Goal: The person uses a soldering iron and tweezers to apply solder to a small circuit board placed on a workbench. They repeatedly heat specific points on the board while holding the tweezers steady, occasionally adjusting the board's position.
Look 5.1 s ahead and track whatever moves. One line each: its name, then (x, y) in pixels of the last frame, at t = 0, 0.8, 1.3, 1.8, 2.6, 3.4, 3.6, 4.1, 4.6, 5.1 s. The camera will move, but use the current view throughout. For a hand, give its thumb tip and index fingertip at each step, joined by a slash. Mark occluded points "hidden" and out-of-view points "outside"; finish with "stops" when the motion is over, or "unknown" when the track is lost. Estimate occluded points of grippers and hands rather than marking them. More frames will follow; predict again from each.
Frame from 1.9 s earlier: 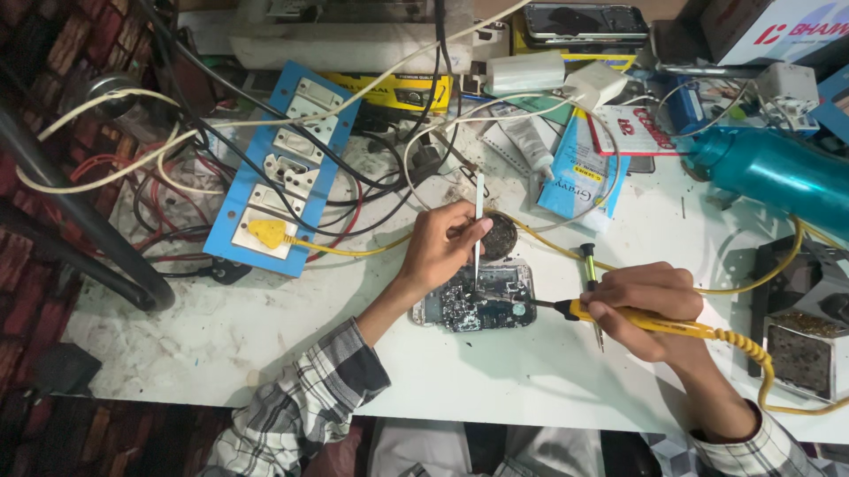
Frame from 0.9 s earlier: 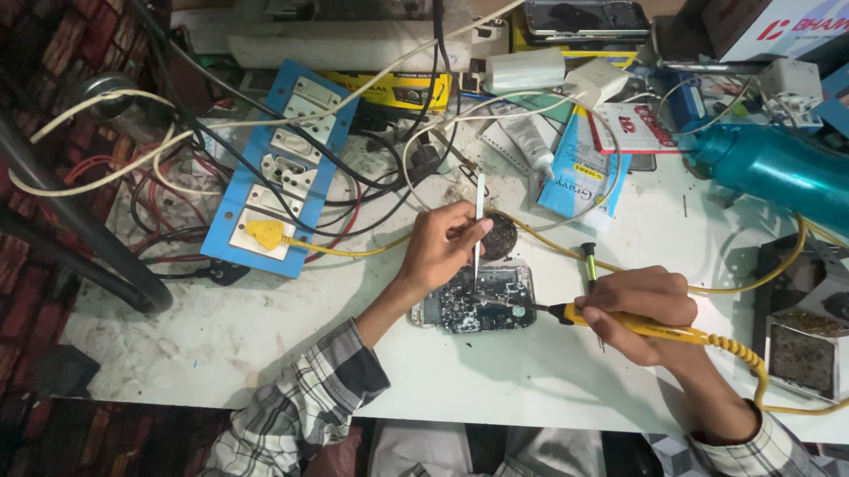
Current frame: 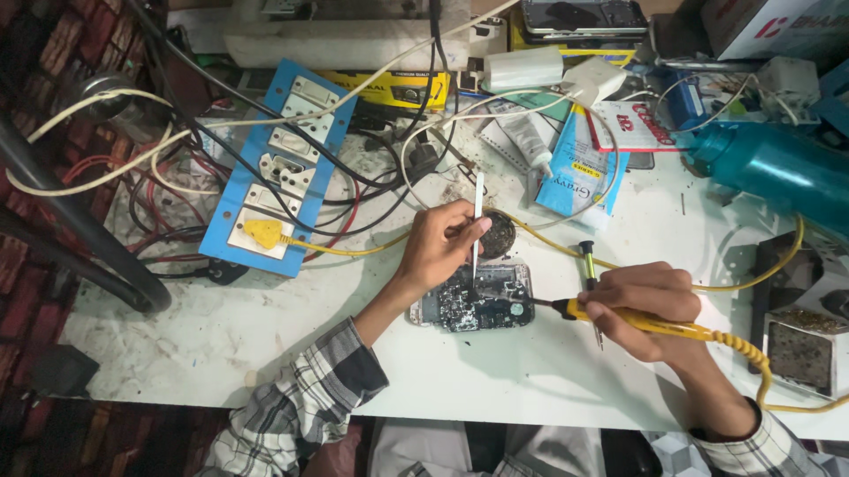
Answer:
right hand: (595, 300)/(591, 301) (593, 301)/(591, 302) (593, 304)/(592, 306) (592, 305)/(591, 306) (590, 306)/(591, 308) (589, 309)/(587, 309) (587, 311)/(585, 309) stops

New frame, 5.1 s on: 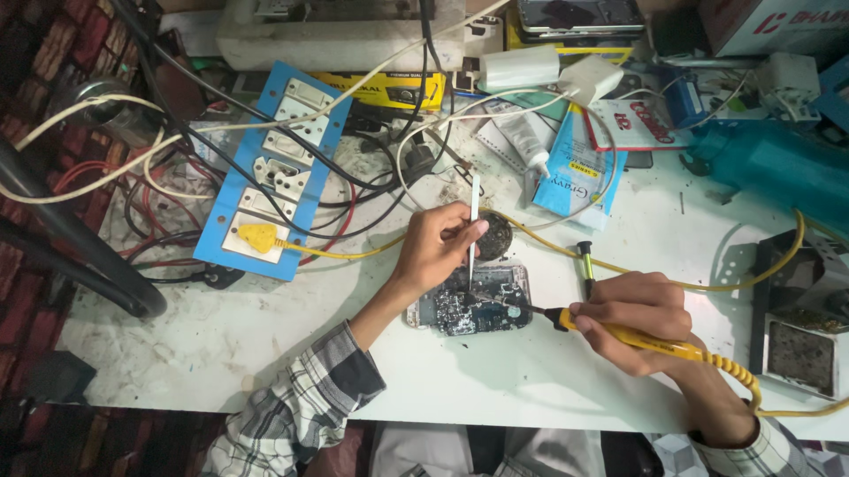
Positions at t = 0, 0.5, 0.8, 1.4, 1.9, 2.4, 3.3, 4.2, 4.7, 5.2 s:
yellow soldering iron: (616, 331) (615, 334) (613, 337) (611, 341) (619, 342) (631, 338) (625, 321) (620, 312) (626, 319) (621, 310)
silver tweezers: (474, 232) (473, 230) (473, 232) (465, 231) (429, 242) stops
left hand: (486, 224)/(476, 234) (484, 223)/(475, 230) (485, 225)/(481, 228) (475, 224)/(467, 232) (436, 233)/(434, 239) (432, 228)/(429, 235) (434, 233)/(432, 238) stops
right hand: (581, 316)/(582, 313) (582, 319)/(581, 315) (580, 321)/(579, 316) (577, 326)/(573, 319) (584, 326)/(583, 322) (597, 320)/(592, 316) (592, 306)/(589, 297) (592, 295)/(590, 292) (595, 304)/(593, 306) (586, 292)/(592, 296)

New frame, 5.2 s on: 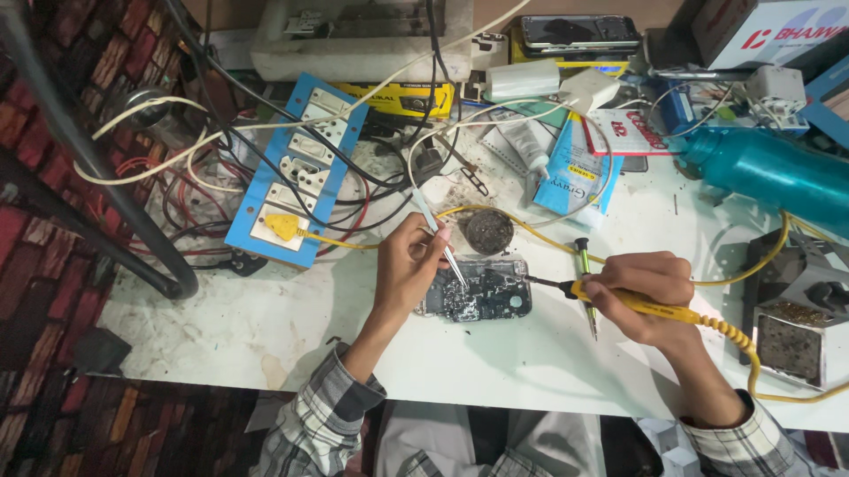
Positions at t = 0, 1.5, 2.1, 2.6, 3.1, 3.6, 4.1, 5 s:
yellow soldering iron: (622, 299) (632, 307) (625, 304) (629, 303) (635, 301) (639, 302) (637, 299) (630, 302)
silver tweezers: (440, 238) (436, 238) (436, 237) (436, 239) (447, 241) (449, 246) (448, 247) (458, 239)
left hand: (447, 231)/(446, 231) (444, 230)/(441, 232) (443, 227)/(440, 231) (441, 229)/(438, 232) (450, 230)/(450, 232) (452, 236)/(453, 234) (454, 236)/(453, 232) (463, 234)/(466, 231)
right hand: (589, 283)/(595, 287) (610, 299)/(603, 297) (598, 294)/(598, 288) (599, 291)/(602, 290) (615, 289)/(604, 292) (620, 290)/(610, 291) (609, 287)/(608, 287) (608, 291)/(602, 287)

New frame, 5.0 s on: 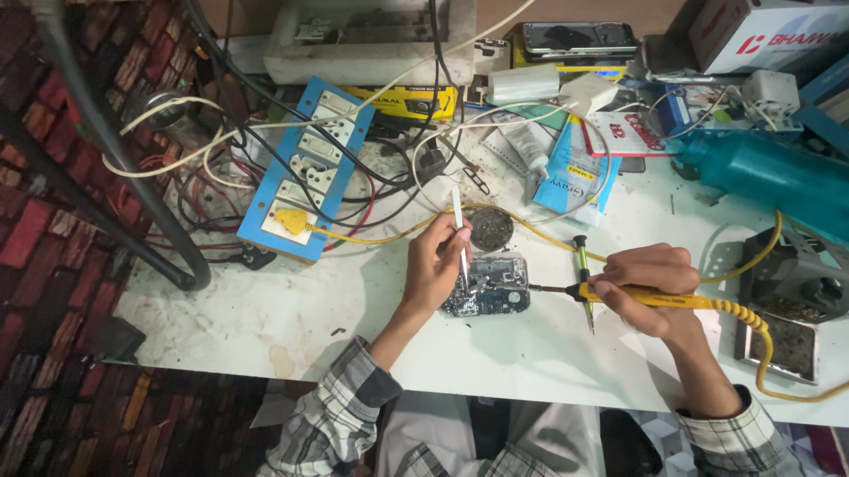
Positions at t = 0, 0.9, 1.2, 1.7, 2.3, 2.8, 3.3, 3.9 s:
silver tweezers: (462, 237) (452, 230) (454, 234) (457, 233) (436, 244) (416, 289) (415, 302) (412, 303)
left hand: (466, 232)/(470, 230) (457, 224)/(463, 221) (459, 226)/(462, 222) (463, 228)/(463, 221) (441, 236)/(438, 237) (422, 282)/(418, 286) (421, 294)/(415, 297) (415, 296)/(408, 297)
right hand: (605, 285)/(600, 281) (592, 289)/(598, 293) stops

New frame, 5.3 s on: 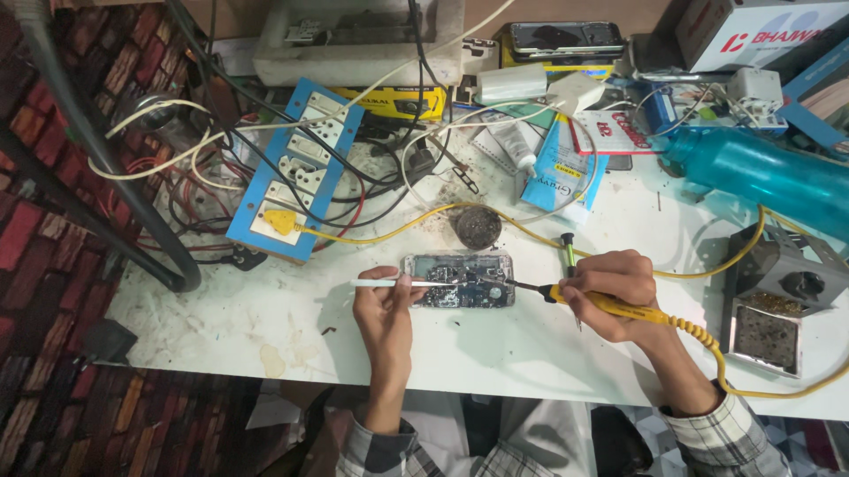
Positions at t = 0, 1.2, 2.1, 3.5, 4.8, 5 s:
yellow soldering iron: (600, 302) (610, 289) (610, 288) (592, 290) (620, 269) (628, 271)
silver tweezers: (403, 284) (405, 245) (410, 250) stops
left hand: (404, 276)/(397, 272) (400, 233)/(416, 234) (405, 233)/(410, 230) stops
right hand: (569, 292)/(574, 294) (585, 277)/(585, 279) (585, 274)/(583, 276) (567, 279)/(567, 282) (598, 261)/(599, 263) (602, 260)/(602, 264)

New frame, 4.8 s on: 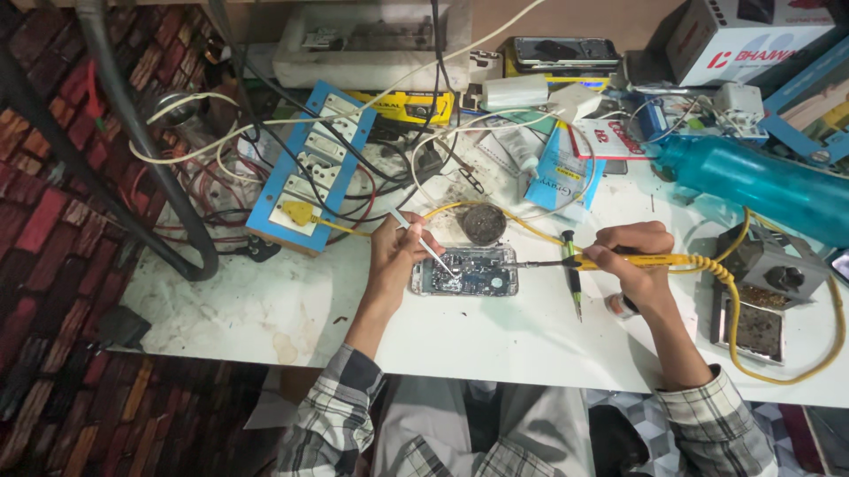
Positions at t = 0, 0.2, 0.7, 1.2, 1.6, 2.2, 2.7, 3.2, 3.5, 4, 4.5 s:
right hand: (597, 253)/(598, 256) (602, 252)/(601, 256) (605, 246)/(596, 250) (589, 267)/(588, 243) (582, 262)/(579, 250) (596, 256)/(597, 260) (592, 258)/(593, 263) (590, 260)/(592, 258) (601, 255)/(599, 254) (587, 268)/(588, 262) (600, 261)/(603, 262)

